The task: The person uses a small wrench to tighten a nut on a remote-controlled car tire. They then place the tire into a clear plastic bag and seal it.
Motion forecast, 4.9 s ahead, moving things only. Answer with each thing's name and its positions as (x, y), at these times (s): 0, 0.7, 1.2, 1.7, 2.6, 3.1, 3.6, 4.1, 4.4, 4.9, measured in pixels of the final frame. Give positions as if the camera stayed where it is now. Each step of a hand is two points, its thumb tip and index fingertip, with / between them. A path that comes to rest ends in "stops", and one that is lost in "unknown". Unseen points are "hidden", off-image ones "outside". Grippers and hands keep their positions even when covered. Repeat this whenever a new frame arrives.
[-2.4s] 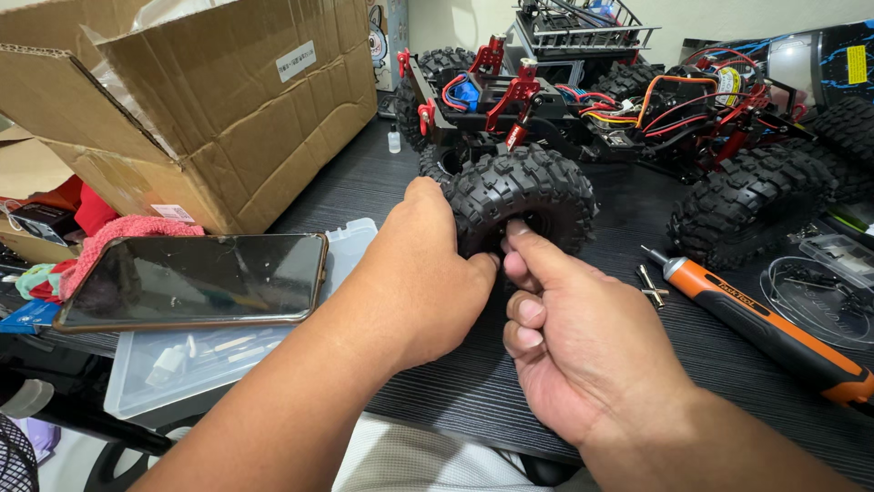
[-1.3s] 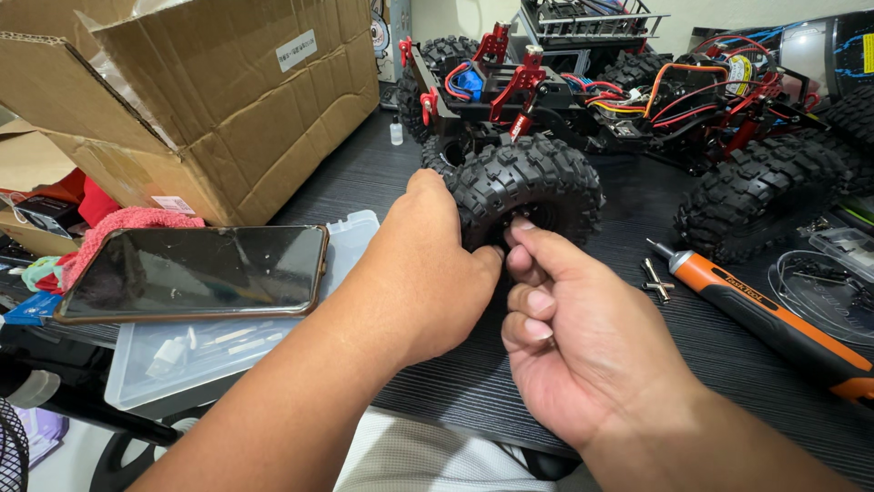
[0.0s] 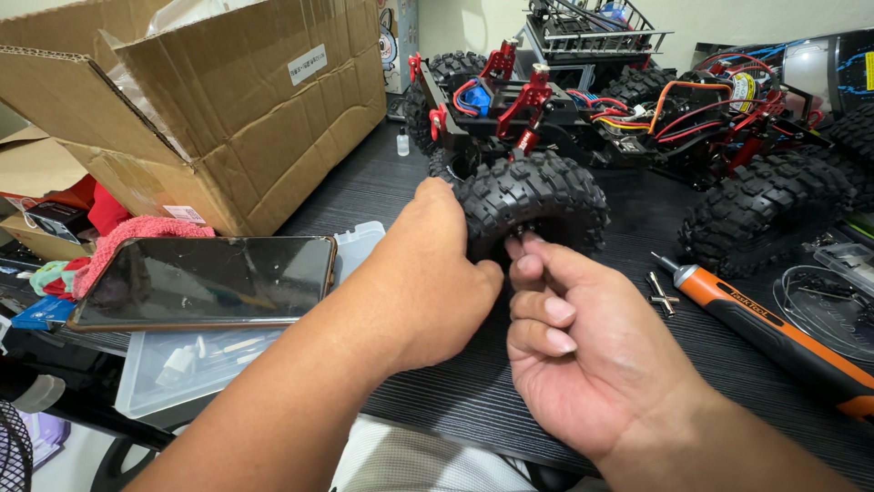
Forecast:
small silver cross wrench: (662, 297) (662, 297) (662, 297) (655, 295) (645, 293) (552, 273) (539, 261) (524, 263) (532, 254) (529, 266)
left hand: (487, 264)/(451, 218) (490, 265)/(459, 215) (494, 261)/(462, 210) (496, 265)/(457, 202) (499, 266)/(450, 205) (497, 267)/(457, 209) (500, 266)/(458, 207) (499, 267)/(461, 207) (496, 268)/(458, 203) (501, 270)/(462, 200)
right hand: (534, 246)/(532, 254) (541, 237)/(531, 251) (534, 232)/(530, 248) (590, 265)/(569, 289) (626, 313)/(652, 311) (568, 299)/(553, 295) (552, 291)/(554, 272) (526, 284)/(540, 282) (535, 263)/(559, 278) (529, 285)/(553, 262)

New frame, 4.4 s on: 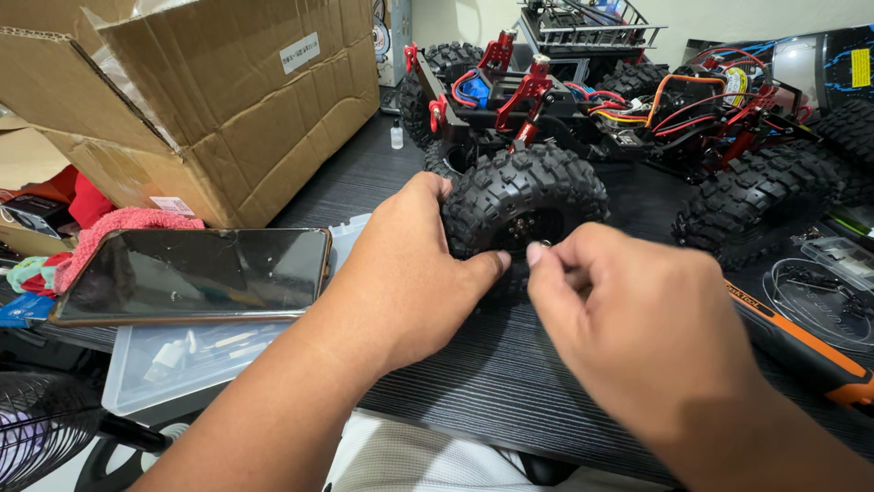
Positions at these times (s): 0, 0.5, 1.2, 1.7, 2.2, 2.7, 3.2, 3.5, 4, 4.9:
small silver cross wrench: (538, 246) (539, 257) (541, 257) (543, 257) (537, 250) (540, 259) (543, 264) (543, 261) (537, 260) hidden
left hand: (498, 261)/(460, 195) (504, 262)/(463, 192) (498, 255)/(449, 198) (502, 259)/(452, 201) (499, 256)/(459, 198) (503, 254)/(471, 197) (507, 248)/(479, 211) (518, 241)/(495, 196) (513, 240)/(491, 203) (519, 240)/(487, 211)
right hand: (537, 256)/(561, 271) (533, 277)/(557, 254) (544, 269)/(541, 261) (540, 281)/(552, 275) (517, 264)/(553, 255) (557, 239)/(543, 291) (565, 246)/(540, 285) (566, 246)/(542, 282) (547, 242)/(526, 276) (527, 254)/(568, 288)

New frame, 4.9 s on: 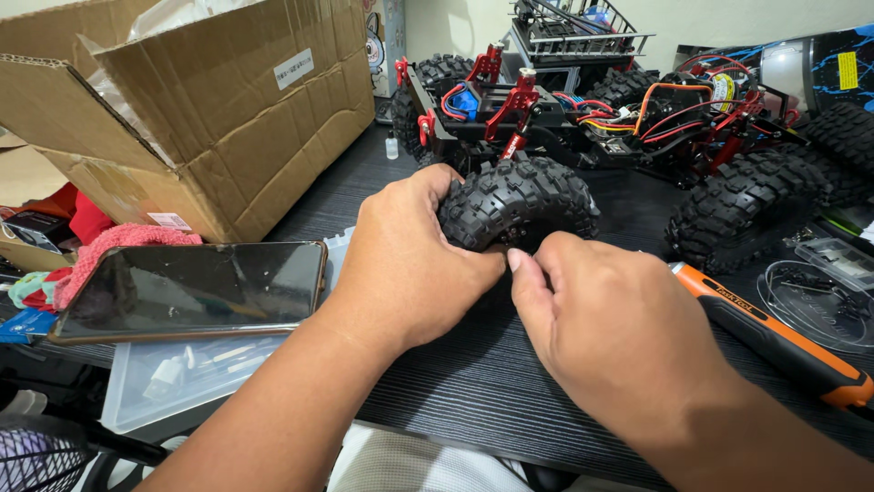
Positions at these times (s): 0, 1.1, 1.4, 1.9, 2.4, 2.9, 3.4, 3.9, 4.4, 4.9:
small silver cross wrench: hidden hidden hidden (515, 273) (533, 260) (645, 260) (804, 290) (872, 376) outside outside
orange and black electric screwdriver: (757, 329) (757, 329) (757, 329) (757, 329) (757, 329) (757, 329) (757, 329) (786, 338) outside outside
left hand: (504, 247)/(473, 219) (498, 249)/(471, 214) (499, 246)/(471, 214) (499, 242)/(473, 209) (498, 247)/(468, 214) (515, 248)/(449, 168) (695, 360)/(701, 332) (760, 362)/(762, 328) (866, 375)/(829, 362) (576, 283)/(554, 281)
right hand: (511, 261)/(553, 294) (513, 257)/(544, 298) (526, 255)/(532, 307) (519, 251)/(515, 311) (503, 256)/(541, 295) (631, 298)/(630, 287) (787, 307)/(795, 292) outside/(854, 374) outside (696, 377)/(695, 339)

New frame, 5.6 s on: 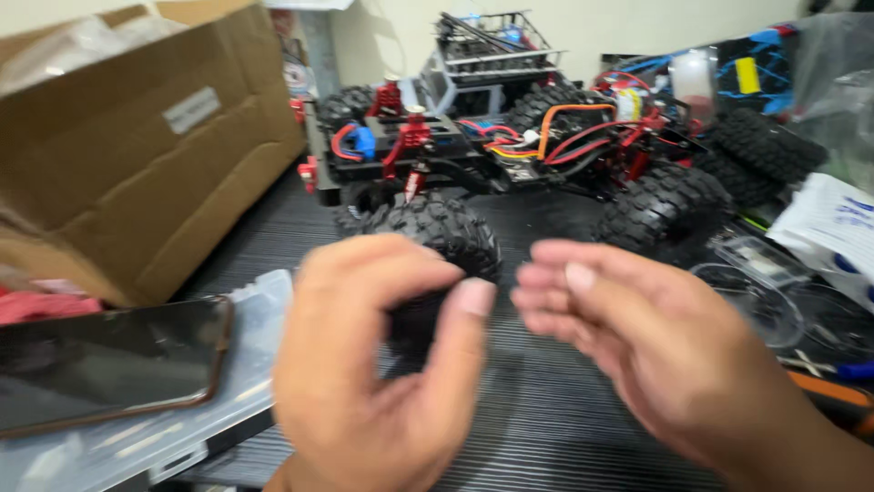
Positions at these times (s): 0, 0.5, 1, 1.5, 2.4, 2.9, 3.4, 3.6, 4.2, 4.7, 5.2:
black and red RC car chassis with wheels: (519, 167) (503, 170) (511, 166) (519, 155) (519, 156) (504, 177) (498, 181) stops
orange and black electric screwdriver: (830, 391) (830, 391) (830, 391) (830, 391) (830, 391) (830, 391) (830, 391) (830, 391) hidden hidden (777, 384)
stacked pair of black tires with white lettering: (358, 219) (358, 219) (359, 209) (359, 200) (204, 133) (167, 60) (622, 97) (676, 134) (772, 233) (671, 258) outside
left hand: (478, 280)/(448, 271) (270, 233)/(277, 215) (358, 209)/(378, 216) (384, 228)/(368, 239) (190, 135)/(201, 132) (112, 44)/outside (549, 88)/(541, 8) (624, 136)/(633, 139) (649, 166)/(727, 234) (682, 187)/(714, 198) (764, 410)/(722, 318)
right hand: (590, 275)/(542, 263) (486, 208)/(454, 190) (486, 176)/(456, 174) (496, 166)/(470, 155) (493, 164)/(472, 156) (468, 195)/(451, 182) (618, 210)/(573, 187) (707, 269)/(748, 101) (698, 328)/(772, 134) (629, 353)/(832, 74) outside

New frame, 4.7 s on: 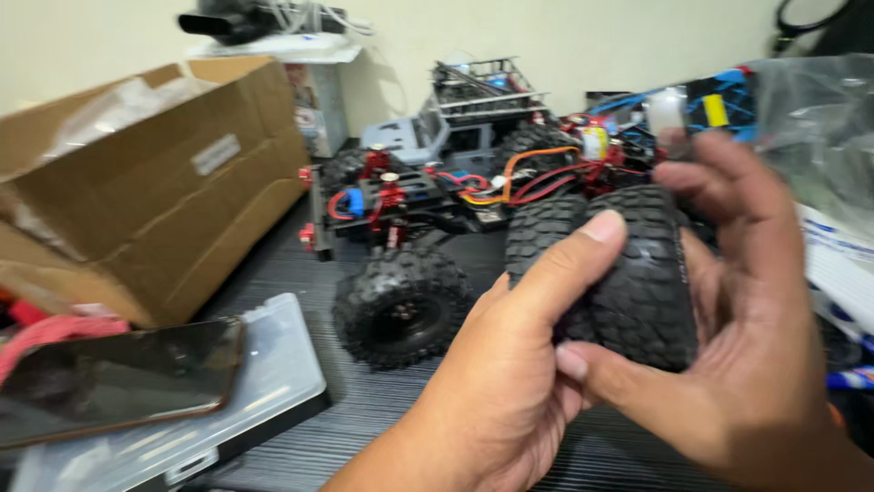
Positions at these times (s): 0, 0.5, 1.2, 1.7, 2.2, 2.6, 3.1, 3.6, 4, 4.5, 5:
black and red RC car chassis with wheels: (485, 212) (485, 212) (485, 212) (485, 212) (485, 212) (485, 212) (485, 212) (489, 218) (481, 207) (466, 198) (451, 190)
orange and black electric screwdriver: hidden (745, 393) (659, 431) (623, 408) (608, 403) (543, 332) (550, 329) stops
stacked pair of black tires with white lettering: (601, 277) outside (704, 323) (660, 332) stops
left hand: (597, 223)/(640, 229) (725, 416)/(688, 333) (603, 424)/(607, 398) (560, 398)/(572, 364) (553, 379)/(557, 317) (573, 375)/(553, 317) (322, 196)/(265, 182) (324, 188)/(348, 197) (321, 173)/(347, 177) (324, 150)/(330, 154) (546, 227)/(530, 204)
right hand: (578, 356)/(713, 136) outside (688, 391)/(708, 241) (695, 377)/(729, 267) outside/(662, 424) (587, 412)/(588, 371) (727, 138)/(729, 122) (638, 148)/(621, 169) (636, 143)/(625, 143) (635, 144)/(630, 145) (645, 210)/(666, 165)

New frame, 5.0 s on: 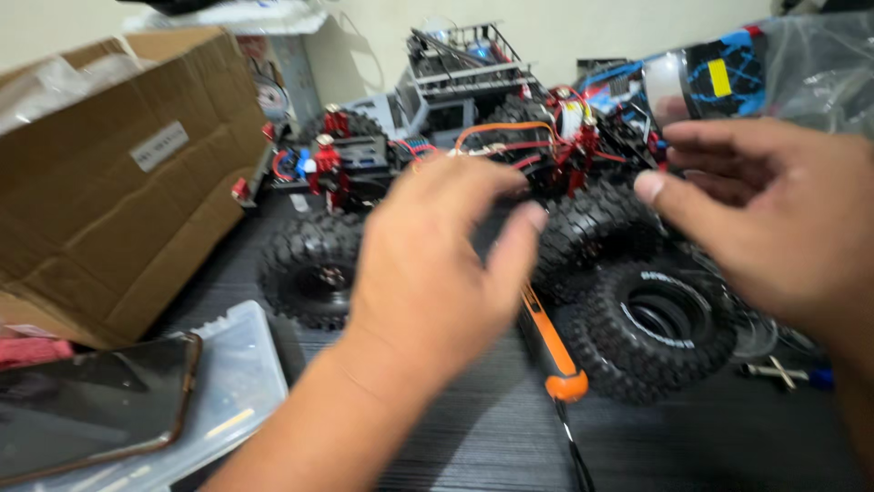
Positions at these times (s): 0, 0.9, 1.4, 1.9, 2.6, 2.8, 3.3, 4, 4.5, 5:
orange and black electric screwdriver: (546, 335) (519, 295) hidden hidden (520, 320) stops
clear plastic zip bag: (822, 75) (822, 75) outside outside (619, 87) (585, 111) (651, 175) (639, 252) (642, 273) (600, 224)
left hand: (532, 214)/(512, 188) (537, 337)/(522, 292) (647, 336)/(630, 265) (731, 309)/(662, 223) (366, 150)/(402, 146) (410, 191)/(443, 177) (423, 172)/(521, 162) (425, 26)/(433, 47) (462, 75)/(486, 113) (360, 82)/(394, 93)
right hand: (647, 188)/(671, 133) (640, 383)/(682, 249) outside outside (872, 144)/outside (852, 111)/(848, 106) (772, 117)/(739, 122) (712, 118)/(677, 124) (693, 77)/(667, 110) (794, 59)/(676, 149)

